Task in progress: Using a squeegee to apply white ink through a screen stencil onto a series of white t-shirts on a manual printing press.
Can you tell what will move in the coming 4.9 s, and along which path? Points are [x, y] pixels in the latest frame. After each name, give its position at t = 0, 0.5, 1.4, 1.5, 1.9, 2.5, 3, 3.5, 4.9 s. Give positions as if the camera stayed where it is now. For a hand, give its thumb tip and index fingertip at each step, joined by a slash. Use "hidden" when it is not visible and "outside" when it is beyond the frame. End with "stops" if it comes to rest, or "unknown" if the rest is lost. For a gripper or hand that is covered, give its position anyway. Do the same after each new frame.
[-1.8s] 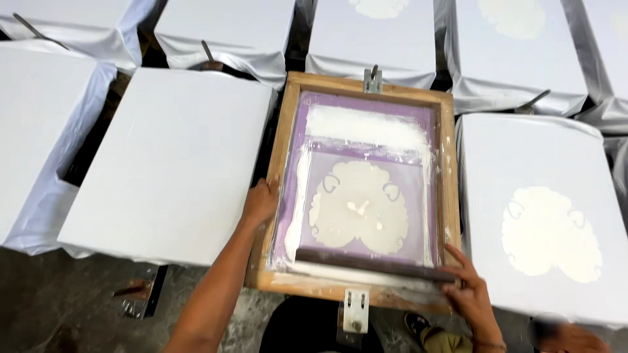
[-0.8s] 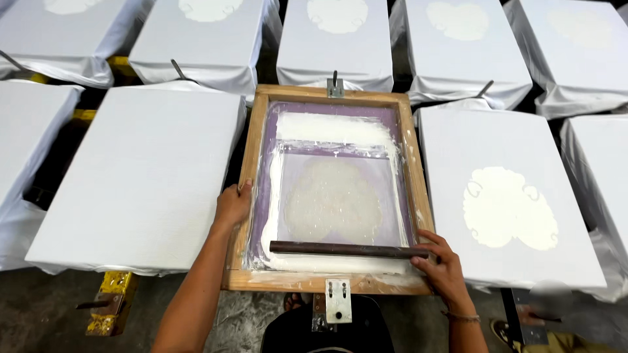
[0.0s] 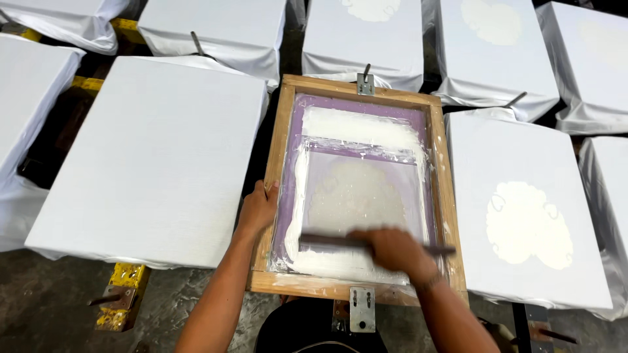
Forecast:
dark brown squeegee: [377, 245] [383, 275] [373, 264] [374, 262] [375, 264] [376, 268] [369, 256] [368, 143] [364, 140]
left hand: [280, 182]/[269, 188] [265, 238]/[265, 233] [259, 233]/[257, 238] [259, 228]/[258, 235] [260, 230]/[260, 238] [265, 229]/[257, 238] [331, 264]/[323, 245] [321, 146]/[322, 133] [320, 114]/[318, 120]
right hand: [362, 253]/[359, 247] [378, 278]/[355, 265] [426, 278]/[433, 261] [426, 275]/[434, 259] [427, 278]/[435, 258] [424, 277]/[437, 260] [414, 265]/[416, 255] [409, 153]/[410, 149] [407, 158]/[408, 153]

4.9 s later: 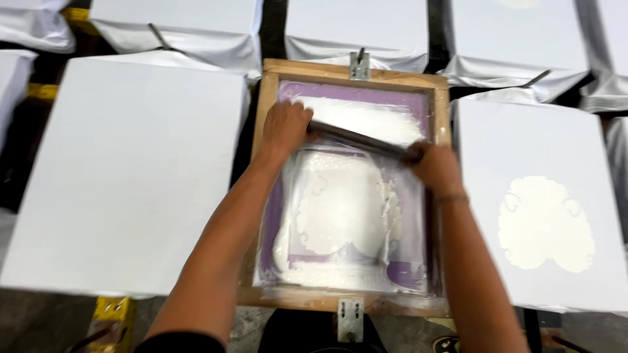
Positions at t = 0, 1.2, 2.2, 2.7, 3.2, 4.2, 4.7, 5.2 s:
dark brown squeegee: [359, 141] [370, 207] [367, 285] [368, 283] [372, 280] [369, 279] [366, 285] [364, 288]
left hand: [308, 115]/[306, 122] [323, 211]/[304, 205] [253, 214]/[247, 196] [254, 185]/[252, 196] [256, 186]/[250, 207] [254, 184]/[253, 199] [346, 244]/[364, 223] [343, 240]/[358, 215]
right hand: [409, 159]/[409, 151] [414, 229]/[418, 221] [429, 311]/[429, 289] [430, 311]/[430, 284] [436, 302]/[435, 278] [437, 303]/[438, 284] [434, 308]/[435, 290] [432, 311]/[434, 288]

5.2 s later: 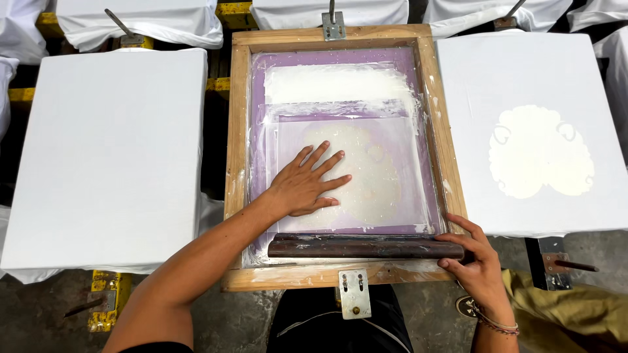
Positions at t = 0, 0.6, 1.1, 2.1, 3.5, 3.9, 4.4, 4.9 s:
left hand: [337, 203]/[350, 177] [328, 189]/[335, 163] [340, 158]/[338, 132] [362, 165]/[363, 139] [355, 159]/[364, 142] [341, 173]/[363, 151] [335, 158]/[350, 139] [329, 174]/[346, 148]

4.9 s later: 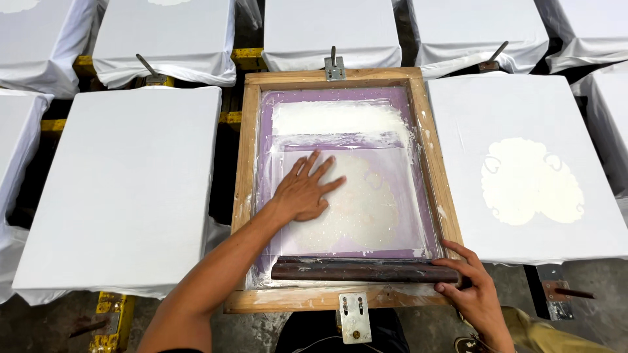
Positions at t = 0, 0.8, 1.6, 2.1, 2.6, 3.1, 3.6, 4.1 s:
left hand: [328, 201]/[345, 177] [319, 205]/[336, 183] [300, 196]/[311, 174] [302, 219]/[322, 204] [308, 233]/[331, 233] [313, 238]/[348, 223] [306, 232]/[338, 231] [310, 232]/[341, 218]

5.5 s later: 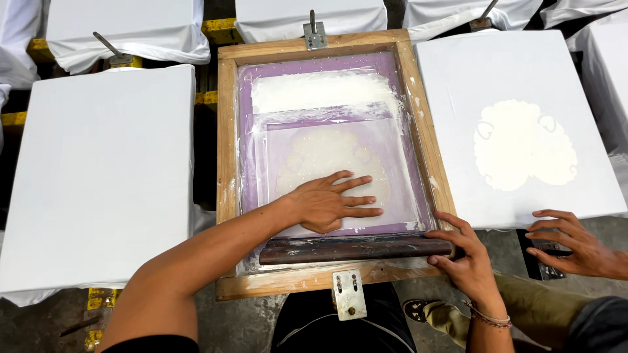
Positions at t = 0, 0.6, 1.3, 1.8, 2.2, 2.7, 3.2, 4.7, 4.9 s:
left hand: [341, 220]/[378, 213] [356, 205]/[395, 194] [364, 199]/[396, 183] [356, 188]/[388, 167] [351, 175]/[380, 150] [327, 153]/[351, 116] [342, 165]/[369, 132] [332, 190]/[338, 147] [325, 193]/[326, 148]

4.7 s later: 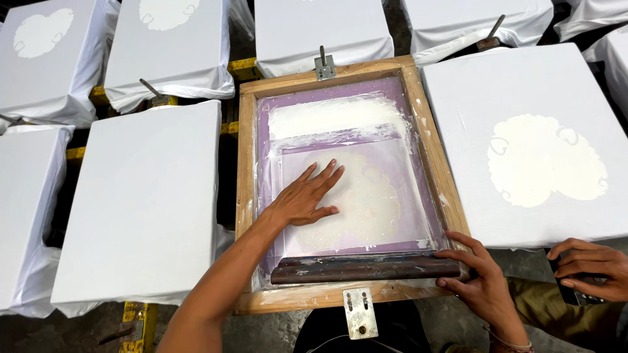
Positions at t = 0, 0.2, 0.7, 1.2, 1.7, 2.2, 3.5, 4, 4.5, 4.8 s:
left hand: [340, 210]/[344, 169] [333, 213]/[333, 170] [317, 224]/[312, 182] [320, 234]/[325, 196] [326, 228]/[329, 189] [340, 229]/[343, 187] [330, 200]/[325, 162] [334, 184]/[325, 146] [345, 178]/[338, 138] [344, 177]/[341, 142]

